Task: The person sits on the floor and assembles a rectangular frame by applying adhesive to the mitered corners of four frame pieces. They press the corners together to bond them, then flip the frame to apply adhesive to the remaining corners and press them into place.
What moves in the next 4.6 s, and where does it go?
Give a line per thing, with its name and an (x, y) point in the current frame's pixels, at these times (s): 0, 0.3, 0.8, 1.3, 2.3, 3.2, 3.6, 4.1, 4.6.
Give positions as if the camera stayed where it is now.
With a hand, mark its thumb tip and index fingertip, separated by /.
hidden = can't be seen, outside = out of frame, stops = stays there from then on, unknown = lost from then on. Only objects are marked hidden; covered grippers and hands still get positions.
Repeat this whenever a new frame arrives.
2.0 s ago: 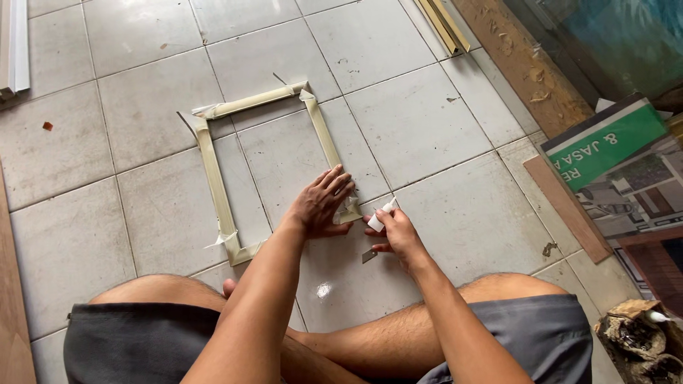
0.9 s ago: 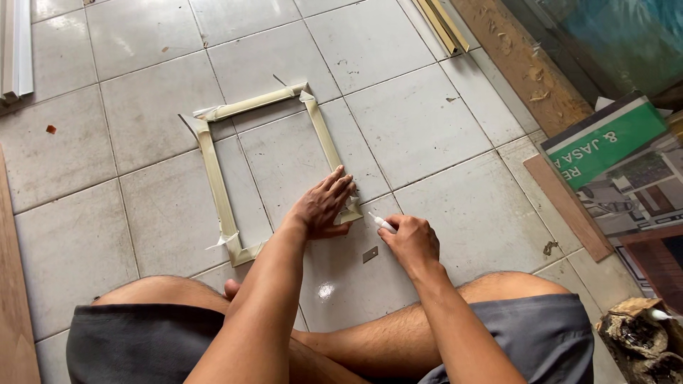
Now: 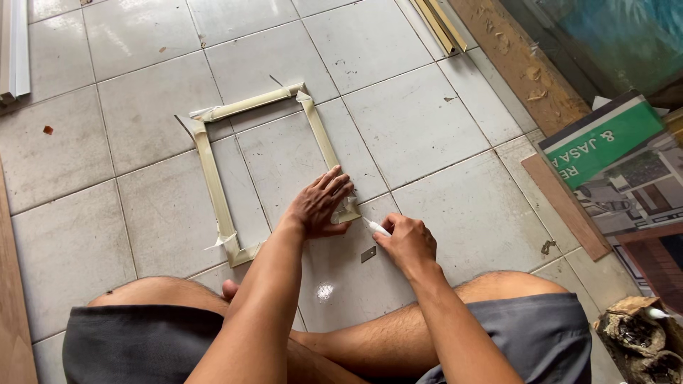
small white glue bottle: (379, 228) (379, 228) (379, 228) (378, 227) (379, 229) (377, 229) (378, 229) (377, 228) (398, 198)
right hand: (379, 234)/(382, 232) (379, 235)/(383, 233) (378, 235)/(383, 233) (378, 235)/(382, 233) (377, 235)/(381, 234) (374, 234)/(380, 235) (373, 231)/(381, 234) (374, 230)/(380, 233) (393, 207)/(398, 197)

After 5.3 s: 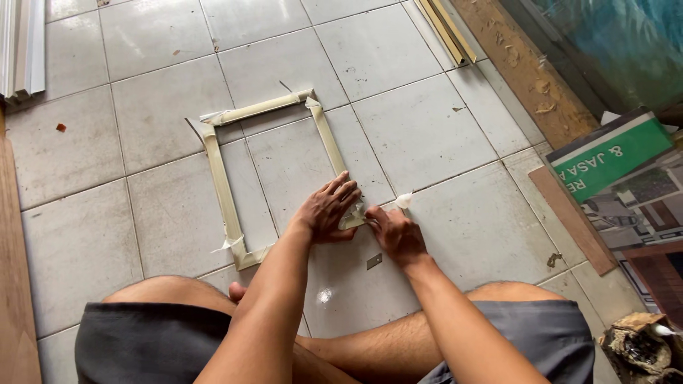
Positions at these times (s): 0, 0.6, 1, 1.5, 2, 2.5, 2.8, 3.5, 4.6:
cream rectangular picture frame with taped corners: (279, 176) (269, 186) (264, 177) (257, 184) (256, 183) (229, 185) (229, 186) (304, 169) (319, 169)
small metal blade: (375, 261) (375, 261) (370, 260) (381, 218) (361, 212) (347, 228) (332, 245) (386, 259) hidden
left hand: (353, 235)/(358, 198) (348, 239)/(349, 200) (340, 230)/(343, 192) (340, 231)/(338, 195) (342, 230)/(337, 194) (325, 205)/(313, 171) (327, 207)/(314, 173) (344, 247)/(364, 214) (305, 238)/(327, 223)
right hand: (371, 224)/(371, 216) (382, 219)/(378, 236) (376, 265)/(371, 256) (381, 226)/(382, 220) (366, 218)/(366, 215) (354, 224)/(353, 223) (335, 244)/(336, 242) (387, 253)/(387, 247) (360, 217)/(373, 217)

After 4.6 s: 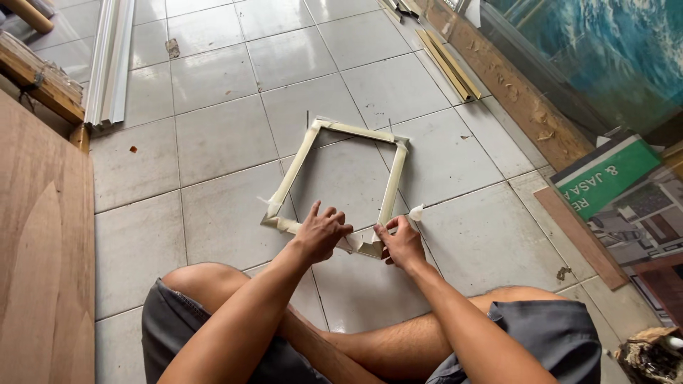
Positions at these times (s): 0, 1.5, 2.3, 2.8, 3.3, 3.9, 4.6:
cream rectangular picture frame with taped corners: (341, 185) (477, 182) (449, 210) (455, 218) (463, 225) stops
small white glue bottle: (415, 213) (415, 213) (415, 213) (415, 213) (405, 210) (384, 230) (381, 230)
left hand: (327, 245)/(346, 233) (339, 206)/(332, 153) (369, 231)/(359, 197) (354, 235)/(361, 206) (357, 238)/(365, 213) stops
right hand: (376, 225)/(388, 227) (366, 230)/(370, 228) (358, 237)/(364, 235) (443, 214)/(445, 200) (397, 214)/(401, 214) (379, 235)/(385, 236) (372, 233)/(384, 240)

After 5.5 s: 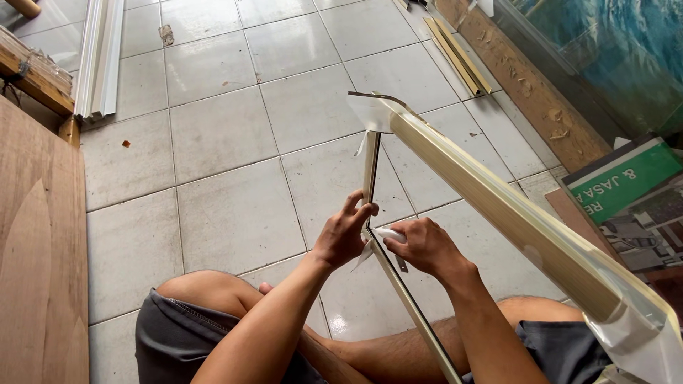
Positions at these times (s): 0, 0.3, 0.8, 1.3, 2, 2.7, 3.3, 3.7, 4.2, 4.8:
cream rectangular picture frame with taped corners: (482, 235) (481, 234) (480, 234) (480, 235) (463, 222) (431, 159) (461, 125) (451, 129) (437, 134) (416, 148)
small white glue bottle: (392, 235) (394, 232) (391, 234) (391, 234) (422, 211) (442, 219) stops
left hand: (365, 242)/(375, 215) (366, 242)/(375, 215) (366, 242)/(375, 216) (367, 243)/(376, 216) (370, 237)/(371, 209) (369, 229)/(357, 197) (358, 193)/(341, 178) (359, 201)/(348, 192) (372, 203)/(360, 201) (377, 207)/(364, 209)
right hand: (381, 238)/(394, 248) (384, 235)/(396, 244) (382, 236)/(395, 247) (383, 236)/(394, 247) (415, 219)/(416, 216) (411, 249)/(415, 210) (427, 206)/(417, 211) (420, 211)/(413, 216) (436, 201)/(428, 208) (435, 201)/(428, 207)

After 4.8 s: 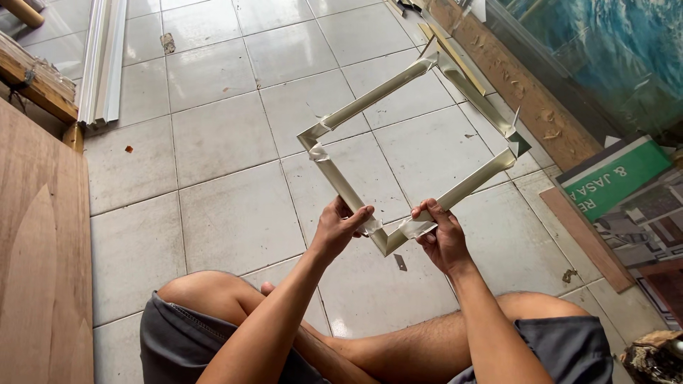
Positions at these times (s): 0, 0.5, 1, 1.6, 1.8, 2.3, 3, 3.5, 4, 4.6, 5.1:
cream rectangular picture frame with taped corners: (411, 149) (411, 150) (413, 148) (414, 148) (414, 148) (413, 148) (451, 123) (354, 118) (334, 139) (323, 169) (323, 168)
small white glue bottle: (438, 219) (438, 219) (438, 219) (438, 219) (438, 219) (438, 219) (438, 219) (438, 219) (438, 219) (416, 221) (391, 237)
left hand: (373, 208)/(361, 210) (371, 209)/(359, 211) (370, 210)/(358, 212) (370, 211)/(358, 212) (369, 212)/(358, 213) (369, 211)/(358, 213) (355, 192)/(333, 173) (384, 225)/(379, 200) (384, 221)/(364, 194) (344, 219)/(326, 202) (343, 223)/(327, 207)
right hand: (430, 200)/(424, 206) (429, 200)/(423, 207) (427, 200)/(419, 208) (426, 201)/(419, 208) (425, 201)/(418, 209) (425, 201)/(417, 209) (421, 198)/(415, 203) (372, 215)/(379, 205) (380, 206)/(392, 187) (407, 221)/(406, 221) (381, 244)/(386, 246)

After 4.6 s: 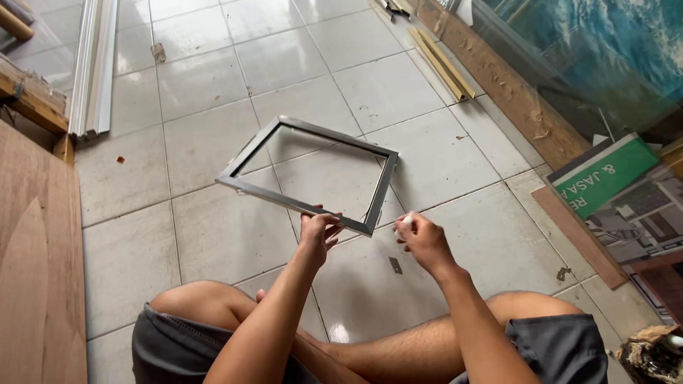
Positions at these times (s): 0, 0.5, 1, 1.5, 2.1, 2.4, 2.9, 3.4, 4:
cream rectangular picture frame with taped corners: (315, 173) (315, 173) (315, 173) (315, 173) (315, 173) (316, 173) (317, 171) (360, 135) (393, 170)
small white glue bottle: (408, 222) (383, 239) (384, 237) (384, 237) (382, 235) (387, 238) (438, 224) stops
left hand: (337, 222)/(319, 206) (336, 226)/(319, 211) (336, 227)/(320, 211) (336, 226)/(320, 211) (337, 227)/(321, 212) (336, 227)/(320, 211) (321, 198)/(322, 203) (305, 178)/(311, 170) (312, 198)/(298, 193)
right hand: (399, 223)/(398, 223) (373, 247)/(379, 248) (370, 242)/(377, 246) (372, 244)/(381, 249) (370, 236)/(379, 242) (375, 245)/(386, 253) (430, 226)/(433, 217) (461, 193)/(440, 189) (456, 192)/(435, 186)

